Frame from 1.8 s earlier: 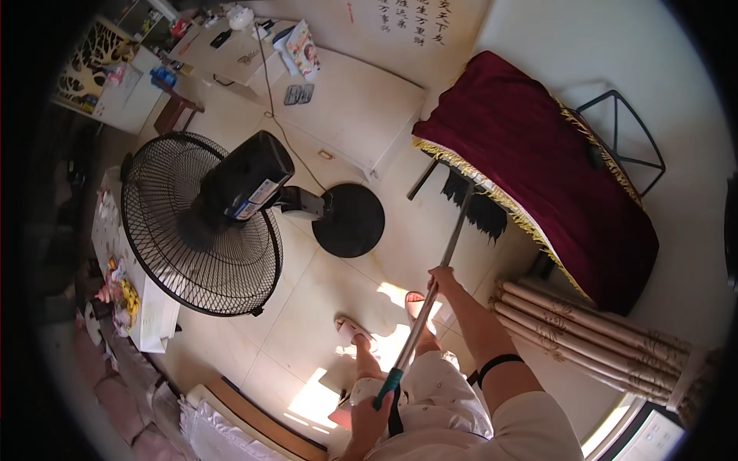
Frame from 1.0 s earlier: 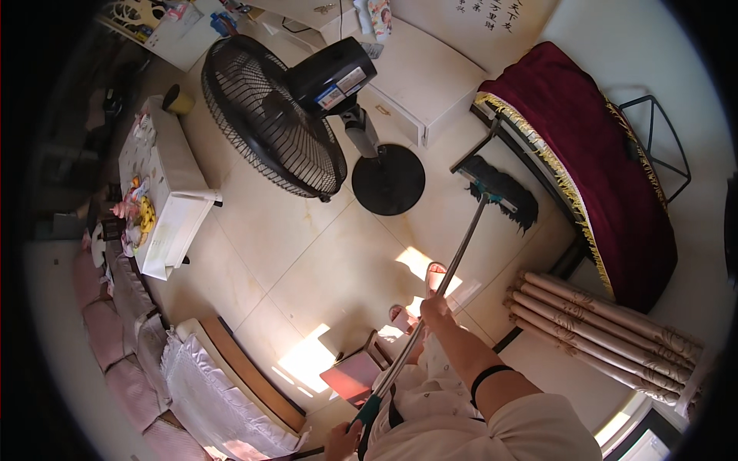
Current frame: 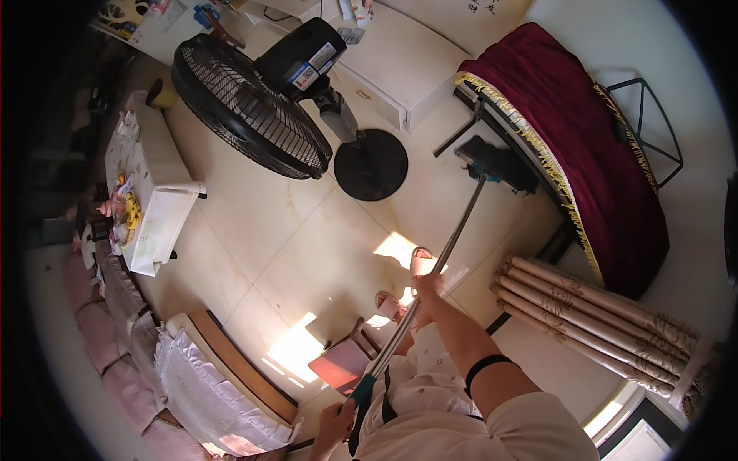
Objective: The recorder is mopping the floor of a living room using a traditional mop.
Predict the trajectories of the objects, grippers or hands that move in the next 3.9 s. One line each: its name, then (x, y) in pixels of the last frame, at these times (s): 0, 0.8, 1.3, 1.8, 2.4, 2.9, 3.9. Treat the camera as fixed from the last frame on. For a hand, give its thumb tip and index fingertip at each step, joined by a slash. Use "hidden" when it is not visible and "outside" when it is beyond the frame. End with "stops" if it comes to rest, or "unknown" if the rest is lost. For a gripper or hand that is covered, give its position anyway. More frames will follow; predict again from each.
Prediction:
mop with metal pole, teal grip and dark head: (438, 267) (445, 265) (443, 233) (491, 276) (390, 340) (429, 317) (483, 392)
left hand: (358, 402)/(357, 414) (344, 405)/(348, 420) (308, 333)/(300, 345) (382, 370)/(366, 371) (181, 371)/(178, 385) (223, 210)/(181, 244) (498, 91)/(489, 104)
right hand: (430, 277)/(433, 280) (425, 280)/(431, 281) (416, 238)/(416, 241) (463, 277)/(465, 280) (351, 318)/(351, 317) (388, 270)/(388, 270) (502, 408)/(494, 414)

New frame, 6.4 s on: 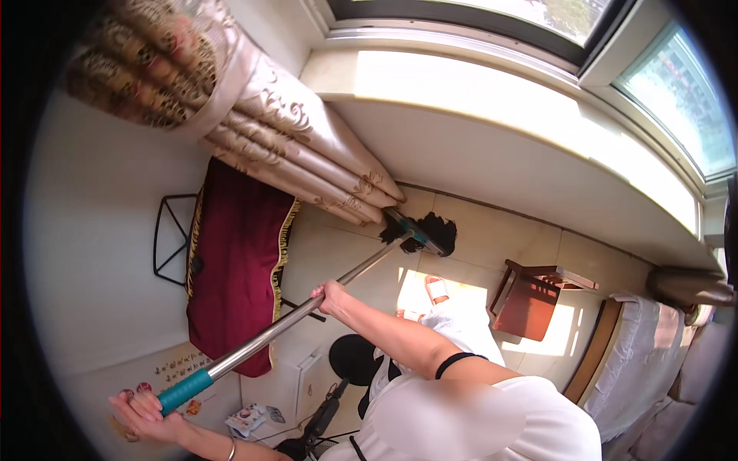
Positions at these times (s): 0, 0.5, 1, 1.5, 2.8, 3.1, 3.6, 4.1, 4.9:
mop with metal pole, teal grip and dark head: (337, 286) (393, 220) (376, 227) (333, 229) (436, 358) (490, 345) (538, 304) (460, 286) (414, 295)
small red-brown wooden chair: (530, 297) (530, 297) (530, 297) (530, 297) (530, 297) (530, 297) (537, 292) (513, 275) (432, 225)
left hand: (114, 397)/(124, 390) (143, 199)/(166, 202) (174, 199)/(188, 210) (130, 220)/(141, 227) (441, 313)/(429, 317) (466, 326)/(454, 329) (519, 322)/(507, 322) (449, 294)/(432, 295) (354, 259)/(343, 266)
right hand: (320, 286)/(321, 284) (374, 216)/(376, 219) (388, 232)/(387, 232) (319, 229)/(320, 228) (441, 359)/(437, 362) (518, 310)/(513, 312) (563, 269)/(554, 270) (508, 283)/(508, 283) (397, 189)/(402, 191)

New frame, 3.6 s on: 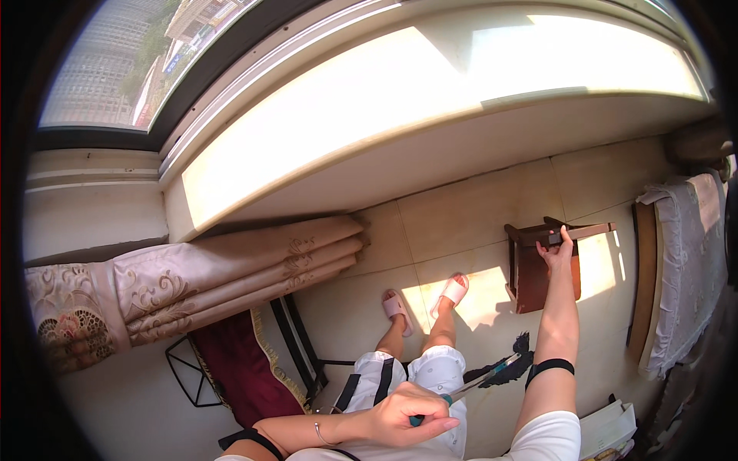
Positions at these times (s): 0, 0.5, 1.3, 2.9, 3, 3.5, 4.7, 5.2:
mop with metal pole, teal grip and dark head: (482, 379) (374, 381) (359, 379) (460, 400) (481, 402) (420, 393) (582, 262) (591, 400)
small red-brown wooden chair: (544, 265) (514, 264) (401, 249) stops
left hand: (447, 418)/(426, 424) (361, 396)/(349, 397) (295, 361)/(291, 370) (376, 414)/(374, 404) (417, 424)/(415, 415) unknown
right hand: (564, 225)/(555, 229) (500, 280)/(500, 280) (336, 239)/(346, 235) (459, 365)/(458, 373) (478, 367)/(478, 376) (362, 356)/(361, 362) (562, 228)/(558, 232) (566, 379)/(563, 384)

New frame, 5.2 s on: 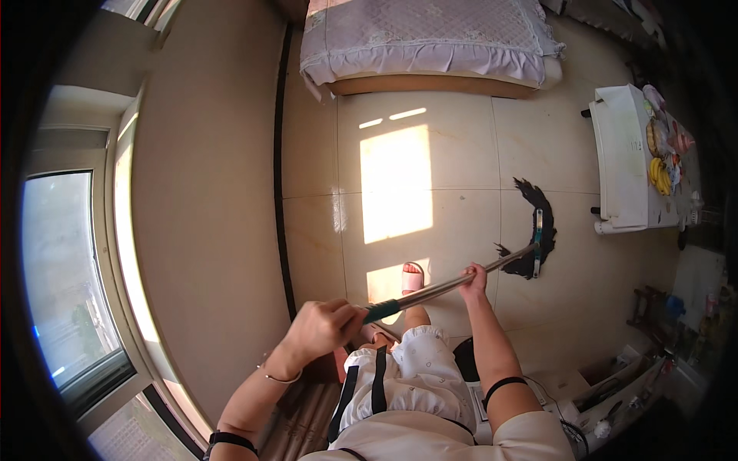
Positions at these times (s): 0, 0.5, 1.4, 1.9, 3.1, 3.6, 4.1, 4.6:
mop with metal pole, teal grip and dark head: (475, 273) (395, 312) (213, 285) (173, 122) (296, 62) (288, 70) (296, 66) (226, 35)
left hand: (356, 315)/(349, 317) (222, 367)/(227, 376) (145, 417)/(155, 423) (55, 269)/(66, 274) (297, 120)/(295, 137) (278, 118)/(272, 135) (291, 109)/(284, 127) (175, 78)/(161, 85)
right hand: (472, 262)/(475, 270) (404, 302)/(407, 307) (231, 302)/(232, 303) (189, 147)/(189, 150) (311, 74)/(314, 73) (307, 76)/(307, 74) (316, 74)/(316, 72) (251, 47)/(256, 43)

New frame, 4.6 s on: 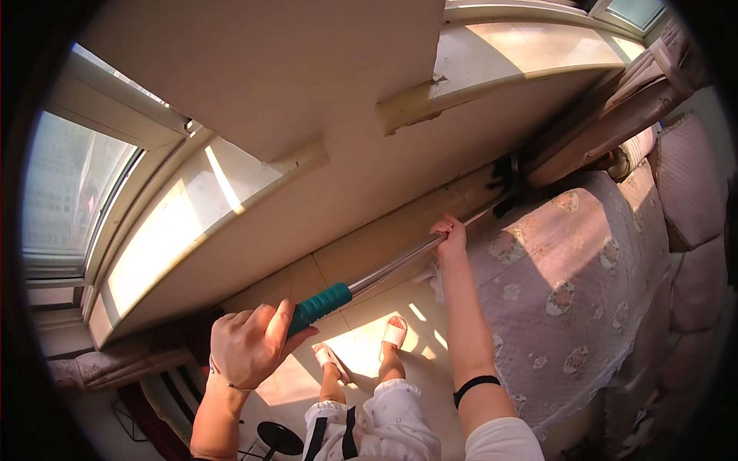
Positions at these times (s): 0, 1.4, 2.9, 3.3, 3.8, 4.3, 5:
mop with metal pole, teal grip and dark head: (444, 236) (623, 142) (618, 157) (589, 146) (589, 196) (607, 162) (585, 189)
right hand: (448, 214)/(455, 226) (545, 144)/(545, 156) (539, 163)/(539, 167) (509, 154)/(505, 158) (490, 206)/(489, 210) (539, 169)/(541, 174) (477, 204)/(477, 205)

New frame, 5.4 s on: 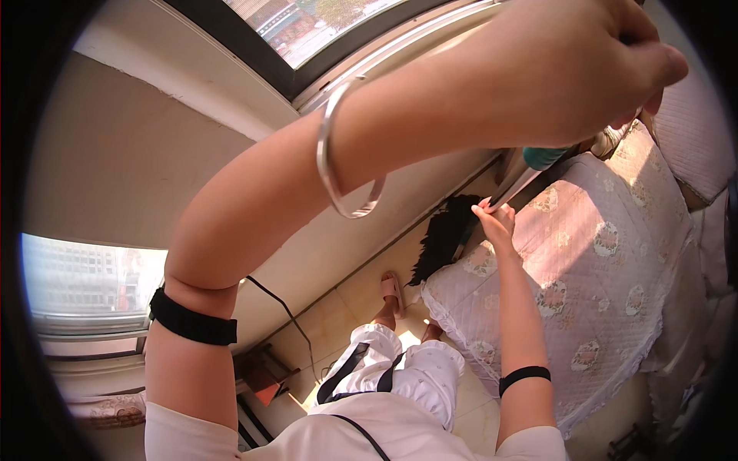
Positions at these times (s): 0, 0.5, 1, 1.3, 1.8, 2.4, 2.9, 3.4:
mop with metal pole, teal grip and dark head: (494, 205) (548, 204) (562, 208) (569, 215) (527, 196) (526, 183) (543, 191) (549, 201)
left hand: (668, 69)/(634, 95) (411, 147)/(394, 106) (397, 165)/(395, 121) stops
right hand: (477, 204)/(483, 208) (543, 197)/(546, 202) (560, 200)/(556, 201) (567, 205)/(561, 205) (523, 190)/(519, 188) (521, 177)/(516, 177) (540, 184)/(535, 184) (548, 191)/(542, 189)

